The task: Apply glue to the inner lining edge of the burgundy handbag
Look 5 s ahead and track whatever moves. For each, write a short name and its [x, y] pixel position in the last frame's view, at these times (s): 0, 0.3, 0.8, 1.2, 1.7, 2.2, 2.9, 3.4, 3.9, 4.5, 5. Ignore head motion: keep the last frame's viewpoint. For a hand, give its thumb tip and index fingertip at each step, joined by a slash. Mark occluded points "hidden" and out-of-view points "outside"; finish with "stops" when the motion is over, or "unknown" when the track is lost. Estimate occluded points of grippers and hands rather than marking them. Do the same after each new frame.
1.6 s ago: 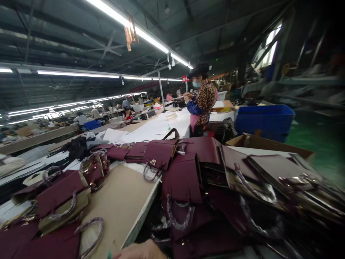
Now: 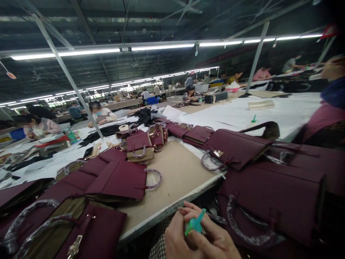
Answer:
amber glue bottle with green nozzle: [194, 232] [188, 219] outside [184, 248] [179, 249] outside [176, 240] [180, 227] [185, 207] [199, 203] [209, 200]
left hand: [199, 227]/[199, 219] [193, 219]/[190, 210] outside [197, 256]/[195, 238] [190, 254]/[191, 237] outside [189, 258]/[189, 237] [192, 233]/[185, 221] [195, 221]/[185, 193] unknown
right hand: [189, 228]/[182, 214] [186, 217]/[182, 204] [195, 236]/[180, 215] [179, 231]/[176, 224] [189, 214]/[177, 203] [176, 232]/[162, 229] [178, 236]/[169, 222] [180, 221]/[173, 209] [197, 207]/[185, 196] unknown

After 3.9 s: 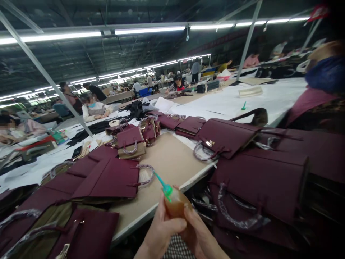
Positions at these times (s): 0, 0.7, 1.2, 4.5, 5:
amber glue bottle with green nozzle: [176, 206] [190, 199] [200, 195] hidden [231, 243]
small burgundy handbag with olive lining: [131, 142] [131, 142] [131, 142] [142, 198] [169, 246]

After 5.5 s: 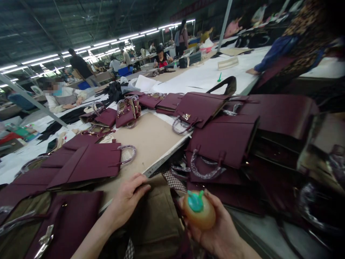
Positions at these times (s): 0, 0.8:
amber glue bottle with green nozzle: [199, 210] [205, 200]
small burgundy handbag with olive lining: [155, 223] [169, 214]
left hand: [147, 186]/[151, 188] [172, 217]/[169, 202]
right hand: [203, 194]/[186, 200] [209, 185]/[194, 187]

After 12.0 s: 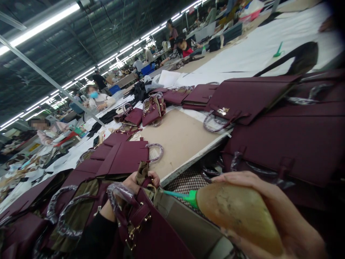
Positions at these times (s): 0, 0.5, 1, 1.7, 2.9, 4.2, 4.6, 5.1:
amber glue bottle with green nozzle: [234, 212] [235, 195] [225, 191] [243, 207] [259, 195] [216, 190] [221, 189] [222, 198]
small burgundy handbag with olive lining: [159, 230] [170, 235] [171, 237] [173, 241] [169, 217] [162, 209] [170, 211] [171, 213]
left hand: [148, 189]/[154, 185] [167, 194]/[173, 189] [167, 194]/[173, 188] [169, 195]/[176, 188] [165, 194]/[171, 185] [163, 199]/[167, 199] [167, 205]/[168, 207] [169, 210]/[170, 212]
right hand: [229, 225]/[232, 184] [234, 205]/[231, 174] [221, 202]/[214, 171] [238, 221]/[224, 184] [265, 199]/[246, 179] [213, 196]/[209, 177] [216, 193]/[216, 177] [219, 205]/[216, 188]

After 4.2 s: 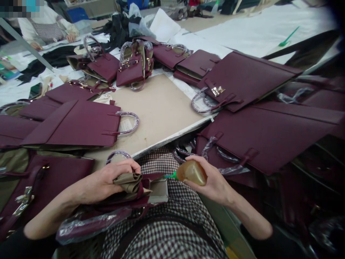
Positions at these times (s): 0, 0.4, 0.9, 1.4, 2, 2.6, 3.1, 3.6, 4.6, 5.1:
amber glue bottle with green nozzle: [191, 173] [195, 172] [194, 181] [197, 186] [198, 197] [197, 186] [197, 186] [195, 196] [197, 193] hidden
small burgundy handbag with olive lining: [124, 198] [135, 200] [135, 202] [136, 209] [135, 218] [136, 214] [137, 213] [136, 213] [134, 210] [139, 187]
left hand: [128, 183]/[133, 184] [132, 192]/[134, 195] [134, 198]/[135, 201] [135, 207]/[139, 209] [116, 229]/[140, 229] [111, 230]/[141, 225] [114, 226]/[141, 225] [120, 222]/[141, 223] [125, 218]/[138, 222] [136, 218]/[140, 216]
right hand: [186, 179]/[187, 159] [190, 177]/[192, 159] [190, 188]/[190, 170] [192, 192]/[192, 173] [191, 204]/[194, 181] [192, 188]/[195, 176] [192, 184]/[194, 177] [191, 192]/[190, 191] [193, 190]/[196, 181] unknown

